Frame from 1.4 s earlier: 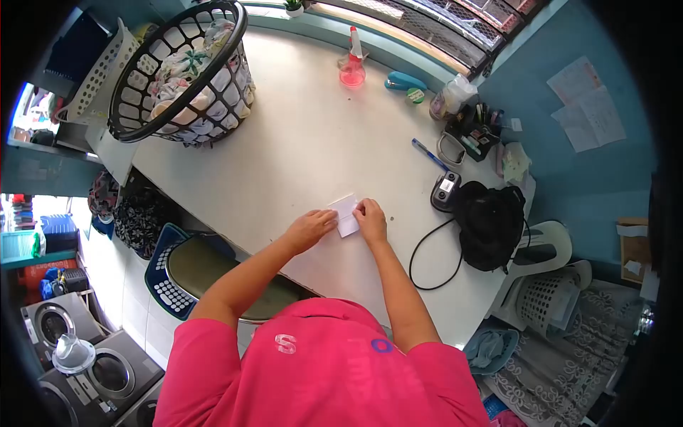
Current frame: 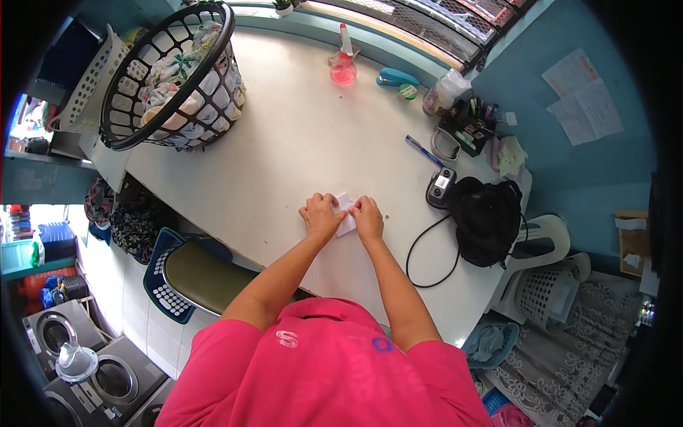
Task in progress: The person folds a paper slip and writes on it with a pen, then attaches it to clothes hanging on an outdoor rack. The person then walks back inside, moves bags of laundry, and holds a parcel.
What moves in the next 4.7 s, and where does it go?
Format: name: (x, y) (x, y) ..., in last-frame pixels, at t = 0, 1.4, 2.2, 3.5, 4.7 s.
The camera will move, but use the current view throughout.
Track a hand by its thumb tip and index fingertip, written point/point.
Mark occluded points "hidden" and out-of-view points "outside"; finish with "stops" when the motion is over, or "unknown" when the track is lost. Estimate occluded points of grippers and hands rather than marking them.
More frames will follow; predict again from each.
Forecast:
left hand: (343, 212)/(335, 205) (320, 214)/(320, 204) (325, 216)/(328, 209) (333, 216)/(340, 198) (329, 214)/(342, 199)
right hand: (351, 208)/(358, 207) (351, 216)/(357, 209) (354, 211)/(360, 206) (355, 201)/(355, 208) (350, 212)/(350, 222)

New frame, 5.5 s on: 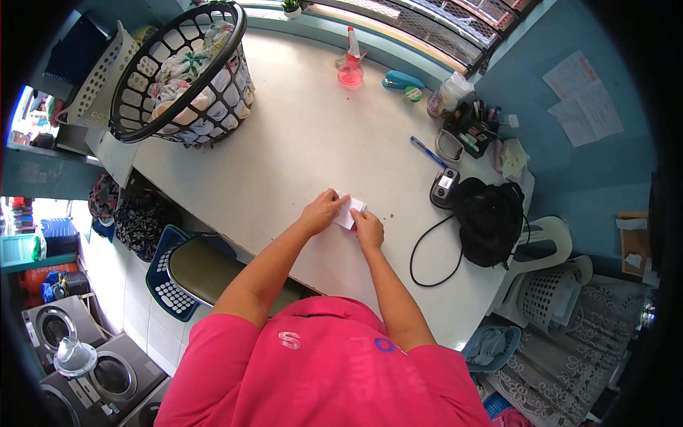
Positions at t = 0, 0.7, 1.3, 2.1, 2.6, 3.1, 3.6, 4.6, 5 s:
small white paper slip: (348, 217) (347, 217) (350, 216) (408, 249) (383, 245) (312, 232) (296, 235) (275, 251) (211, 308)
small white notepad: (350, 211) (350, 211) (351, 211) (377, 200) (405, 177) stops
right hand: (355, 212)/(356, 223) (354, 215)/(354, 225) (353, 220)/(354, 230) (404, 253)/(403, 259) (386, 253)/(389, 252) (482, 244)/(497, 253) (496, 249)/(499, 255) (500, 233)/(501, 237) (430, 211)/(442, 203)

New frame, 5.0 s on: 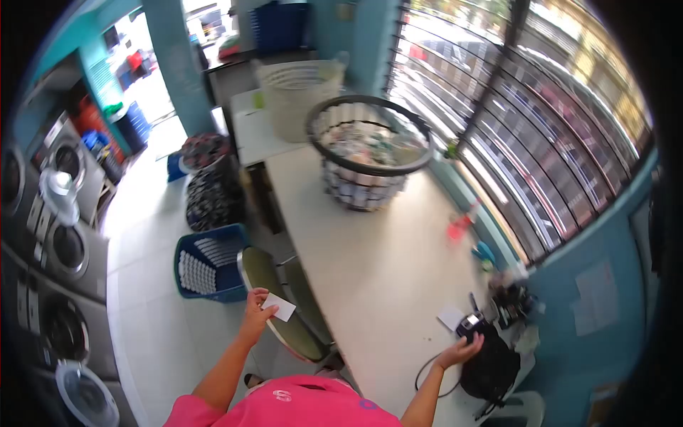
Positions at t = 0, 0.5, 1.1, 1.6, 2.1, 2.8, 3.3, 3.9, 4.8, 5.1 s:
small white paper slip: (280, 307) (146, 360) (105, 324) (88, 284) (99, 206) (139, 152) (160, 123) (185, 117) (235, 97) (235, 100)
white pen with black tips: hidden hidden hidden hidden (258, 112) (258, 112) (258, 112) (258, 112) (247, 100) (245, 99)
left hand: (275, 307)/(267, 291) (143, 363)/(141, 356) (103, 325)/(103, 322) (86, 285)/(86, 282) (96, 208)/(99, 205) (136, 153)/(139, 152) (157, 124)/(159, 123) (181, 117)/(184, 117) (233, 99)/(239, 95) (229, 102)/(235, 100)
right hand: (467, 339)/(477, 337) (224, 292)/(219, 286) (137, 259)/(135, 259) (125, 249)/(126, 249) (170, 264)/(171, 265) (187, 166)/(188, 167) (188, 160)/(188, 162) (244, 108)/(249, 110) (247, 99)/(249, 100) (245, 97)/(247, 97)

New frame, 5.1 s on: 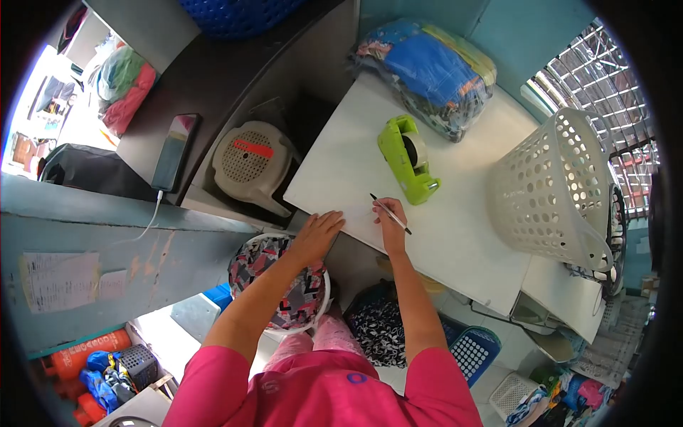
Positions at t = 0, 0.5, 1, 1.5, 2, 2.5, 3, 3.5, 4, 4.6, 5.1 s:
small white paper slip: (340, 221) (350, 217) (350, 216) (348, 218) (349, 219) (350, 217) (351, 216) (351, 215) (352, 213) (343, 208) (342, 211)
white pen with black tips: (391, 213) (380, 205) (375, 205) (371, 207) (370, 207) (375, 206) (376, 204) (376, 203) (385, 201) (376, 207) (377, 207)
left hand: (329, 237)/(342, 221) (328, 241)/(348, 222) (328, 241)/(349, 221) (329, 239)/(350, 219) (329, 238)/(350, 220) (329, 240)/(350, 220) (329, 244)/(351, 220) (330, 240)/(350, 220) (331, 238)/(350, 221) (342, 215)/(315, 200) (344, 223)/(324, 204)
right hand: (379, 206)/(381, 202) (364, 204)/(366, 206) (361, 205)/(362, 207) (358, 208)/(359, 208) (357, 211)/(358, 211) (361, 208)/(361, 208) (363, 206)/(364, 206) (364, 205)/(364, 205) (371, 200)/(371, 199) (371, 197)/(369, 193) (370, 197)/(368, 193)

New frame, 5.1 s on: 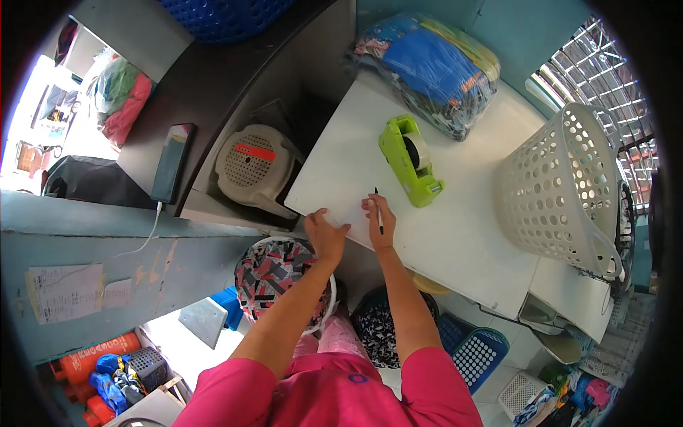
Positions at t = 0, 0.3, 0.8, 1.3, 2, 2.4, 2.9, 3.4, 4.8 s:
small white paper slip: (344, 216) (337, 222) (311, 260) (239, 403) (185, 421) (147, 402) (118, 393) (101, 358) (90, 349)
white pen with black tips: (379, 211) (372, 220) hidden hidden (174, 415) (140, 396) (114, 388) (98, 354) (87, 345)
left hand: (346, 227)/(325, 209) (339, 228)/(316, 222) (303, 265)/(296, 257) (239, 408)/(239, 399) (191, 423)/(188, 419) (152, 406)/(151, 403) (128, 399)/(127, 396) (102, 402)/(102, 402) (106, 402)/(102, 396)
right hand: (371, 202)/(370, 197) (367, 211)/(366, 206) (323, 259)/(324, 242) (231, 397)/(234, 393) (175, 420)/(176, 417) (147, 405)/(144, 400) (115, 392)/(117, 389) (97, 357)/(99, 353) (86, 349)/(88, 344)

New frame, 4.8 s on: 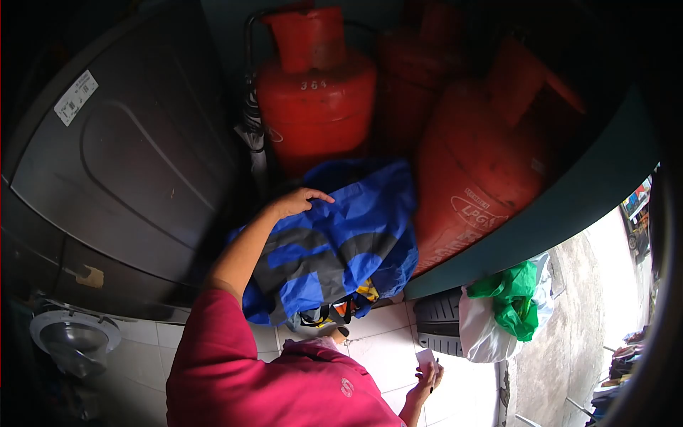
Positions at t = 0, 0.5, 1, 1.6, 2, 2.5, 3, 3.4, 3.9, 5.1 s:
small white paper slip: (426, 358) (428, 366) outside outside outside hidden hidden hidden hidden hidden
white pen with black tips: (434, 375) (435, 384) outside outside outside hidden hidden hidden hidden hidden
blue and gray bag: (331, 240) (350, 256) stops
left hand: (305, 212)/(332, 203) (387, 222)/(400, 224) outside outside outside outside unknown
right hand: (433, 365)/(436, 362) (434, 374)/(435, 373) outside outside outside unknown

